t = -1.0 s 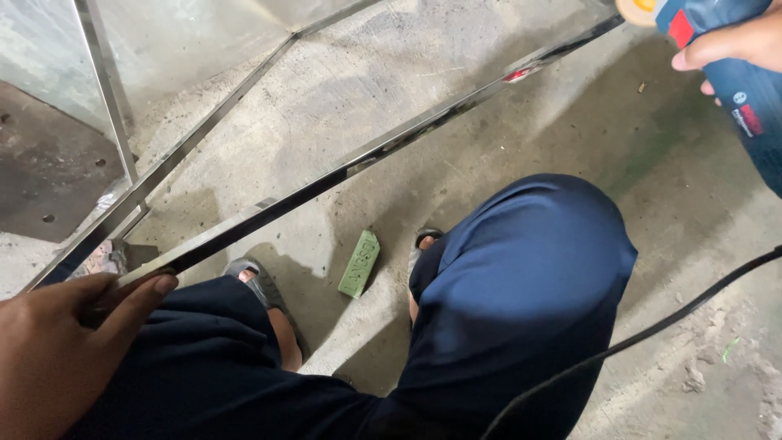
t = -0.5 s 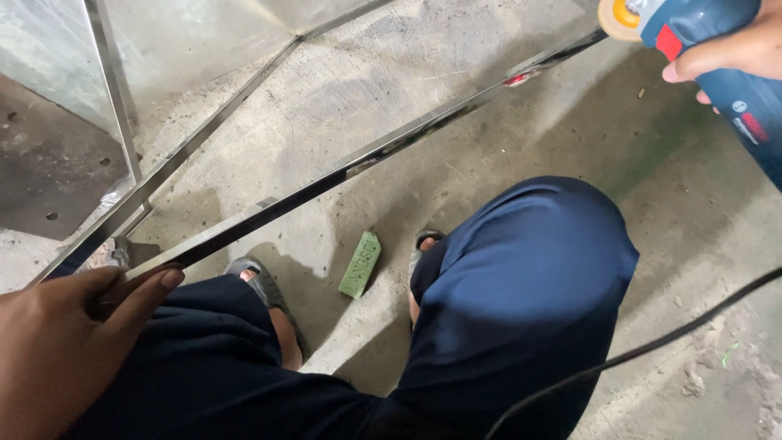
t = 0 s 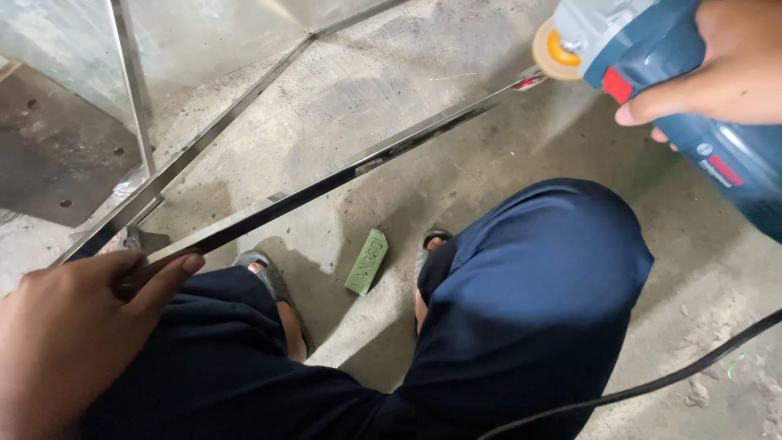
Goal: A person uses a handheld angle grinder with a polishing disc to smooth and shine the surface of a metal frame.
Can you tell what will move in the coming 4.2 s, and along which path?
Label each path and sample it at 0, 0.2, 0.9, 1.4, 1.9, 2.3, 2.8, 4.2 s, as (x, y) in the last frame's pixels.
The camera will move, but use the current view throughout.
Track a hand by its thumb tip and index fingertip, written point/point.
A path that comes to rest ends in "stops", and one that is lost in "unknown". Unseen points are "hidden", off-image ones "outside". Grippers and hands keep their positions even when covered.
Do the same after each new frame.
blue angle grinder with polishing disc: (684, 98) (627, 112) (353, 205) (449, 213) (456, 340) (401, 329) (305, 268) (299, 279)
shiny angular metal tube frame: (418, 136) (406, 140) (265, 207) (313, 182) (300, 187) (264, 188) (220, 193) (246, 264)
left hand: (193, 262)/(122, 317) (197, 258)/(154, 307) (186, 280)/(125, 311) (191, 279)/(142, 291) (150, 286)/(166, 242) (143, 281)/(132, 256) (107, 297)/(73, 300) (80, 372)/(35, 379)
right hand: (615, 115)/(627, 97) (569, 137)/(596, 129) (318, 243)/(308, 179) (428, 241)/(405, 182) (433, 399)/(392, 317) (392, 356)/(382, 332) (283, 269)/(285, 264) (292, 289)/(303, 280)

